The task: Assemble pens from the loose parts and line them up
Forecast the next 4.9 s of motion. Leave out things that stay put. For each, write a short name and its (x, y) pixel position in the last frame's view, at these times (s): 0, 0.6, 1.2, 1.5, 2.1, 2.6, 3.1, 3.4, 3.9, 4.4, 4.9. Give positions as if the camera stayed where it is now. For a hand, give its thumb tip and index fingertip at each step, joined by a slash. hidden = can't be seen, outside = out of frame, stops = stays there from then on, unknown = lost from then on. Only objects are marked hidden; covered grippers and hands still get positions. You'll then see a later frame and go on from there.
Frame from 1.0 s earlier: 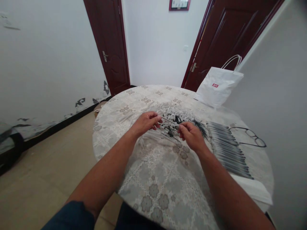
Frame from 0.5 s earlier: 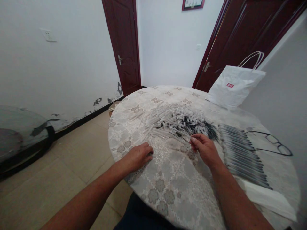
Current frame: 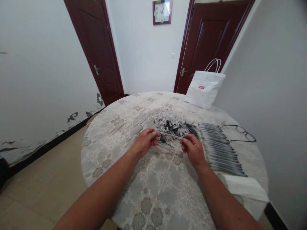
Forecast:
translucent gel pen: (171, 135) (166, 137) (164, 137) (165, 137) (166, 139) (165, 138) (165, 138) (173, 143) (216, 137) (214, 133) hidden
left hand: (158, 133)/(156, 132) (154, 133)/(152, 134) (155, 134)/(153, 134) (154, 133)/(153, 134) (155, 134)/(155, 135) (155, 134)/(155, 133) (157, 134)/(157, 134) (164, 143)/(163, 141) (151, 131)/(151, 131) (148, 131)/(147, 130) (130, 143)/(133, 142)
right hand: (184, 139)/(184, 138) (178, 141)/(178, 140) (176, 142)/(175, 140) (176, 144)/(174, 140) (175, 142)/(175, 142) (175, 141)/(176, 142) (175, 143)/(173, 141) (182, 144)/(181, 145) (223, 140)/(221, 139) (224, 137)/(221, 136) (167, 151)/(162, 148)

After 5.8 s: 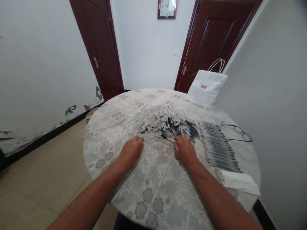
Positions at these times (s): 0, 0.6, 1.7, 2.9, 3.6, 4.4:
translucent pen barrel: hidden (161, 138) (164, 132) (163, 138) (164, 143) (168, 136)
black ink refill: hidden (171, 141) (187, 131) (187, 132) (176, 138) hidden
left hand: (142, 145)/(143, 145) (161, 140)/(163, 138) (163, 134)/(163, 131) (169, 143)/(169, 141) (167, 145)/(168, 143) (164, 135)/(166, 135)
right hand: (176, 143)/(174, 140) (173, 143)/(173, 143) (181, 135)/(181, 136) (180, 136)/(178, 136) (179, 136)/(173, 139) (192, 133)/(184, 131)

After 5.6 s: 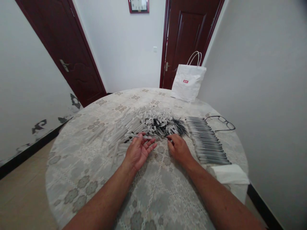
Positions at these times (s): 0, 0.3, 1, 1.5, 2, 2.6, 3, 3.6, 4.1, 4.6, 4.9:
translucent pen barrel: (146, 137) (142, 137) (140, 139) (139, 138) (135, 139) (138, 139) (141, 139) (145, 140) stops
left hand: (143, 135)/(145, 134) (142, 135)/(144, 135) (141, 135)/(143, 138) (142, 137)/(144, 140) (134, 135)/(137, 138) (139, 135)/(141, 139) (144, 137)/(144, 139) (147, 138)/(147, 140) (149, 141)/(148, 140) stops
right hand: (170, 142)/(166, 138) (167, 143)/(164, 140) (161, 142)/(163, 140) (161, 142)/(164, 139) (154, 146)/(151, 144) (156, 143)/(154, 142) (156, 144)/(155, 141) (158, 144)/(156, 142) (159, 142)/(159, 146) (160, 143)/(160, 148) (161, 144)/(160, 145)

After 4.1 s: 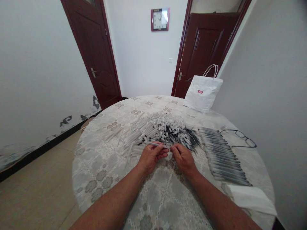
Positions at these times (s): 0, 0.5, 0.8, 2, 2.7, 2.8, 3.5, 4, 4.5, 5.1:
translucent pen barrel: (157, 145) (159, 145) (160, 145) (160, 146) (161, 146) (161, 146) (162, 146) (161, 147) (161, 148) (164, 148)
left hand: (163, 145)/(162, 144) (164, 146)/(164, 145) (164, 146)/(163, 146) (164, 146)/(164, 146) (166, 146)/(165, 147) (166, 146)/(165, 147) (166, 146)/(165, 146) (166, 147)/(166, 147) (169, 150)/(168, 151) (137, 162)/(138, 157)
right hand: (172, 147)/(171, 152) (173, 149)/(172, 153) (174, 149)/(173, 150) (174, 151)/(173, 149) (174, 150)/(173, 154) (174, 149)/(174, 156) (174, 150)/(173, 153) (172, 151)/(172, 151) (172, 154)/(169, 152) (173, 154)/(170, 150)

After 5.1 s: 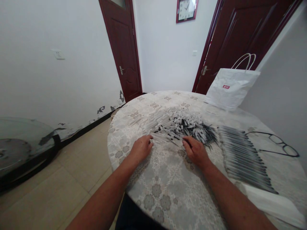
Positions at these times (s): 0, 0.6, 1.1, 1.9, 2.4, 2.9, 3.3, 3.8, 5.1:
translucent pen barrel: (177, 136) (176, 136) (176, 136) (176, 132) (174, 133) (172, 135) (171, 137) (174, 137) (243, 163)
left hand: (152, 144)/(153, 140) (153, 150)/(154, 147) (152, 149)/(155, 149) (161, 129)/(161, 126) (162, 131)/(163, 129) (163, 130)/(164, 128) (163, 131)/(164, 130) (170, 134)/(169, 131) (155, 125)/(155, 126)
right hand: (185, 143)/(182, 139) (184, 143)/(181, 140) (184, 142)/(181, 140) (187, 139)/(185, 137) (184, 141)/(181, 139) (181, 144)/(179, 141) (180, 145)/(178, 144) (179, 141)/(178, 139) (249, 166)/(244, 164)

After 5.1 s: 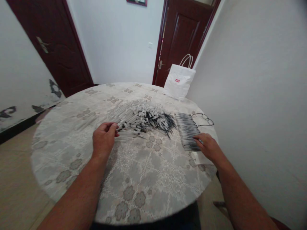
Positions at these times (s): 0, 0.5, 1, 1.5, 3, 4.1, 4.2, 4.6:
left hand: (117, 125)/(117, 125) (105, 124)/(107, 125) (107, 124)/(110, 126) (122, 128)/(124, 128) (124, 126)/(123, 129) (127, 128)/(126, 130) stops
right hand: (195, 140)/(192, 139) (140, 147)/(138, 146) (132, 140)/(133, 139) (138, 132)/(138, 131) (143, 136)/(143, 137) (137, 133)/(137, 131) (136, 134)/(136, 131) (147, 125)/(141, 125)

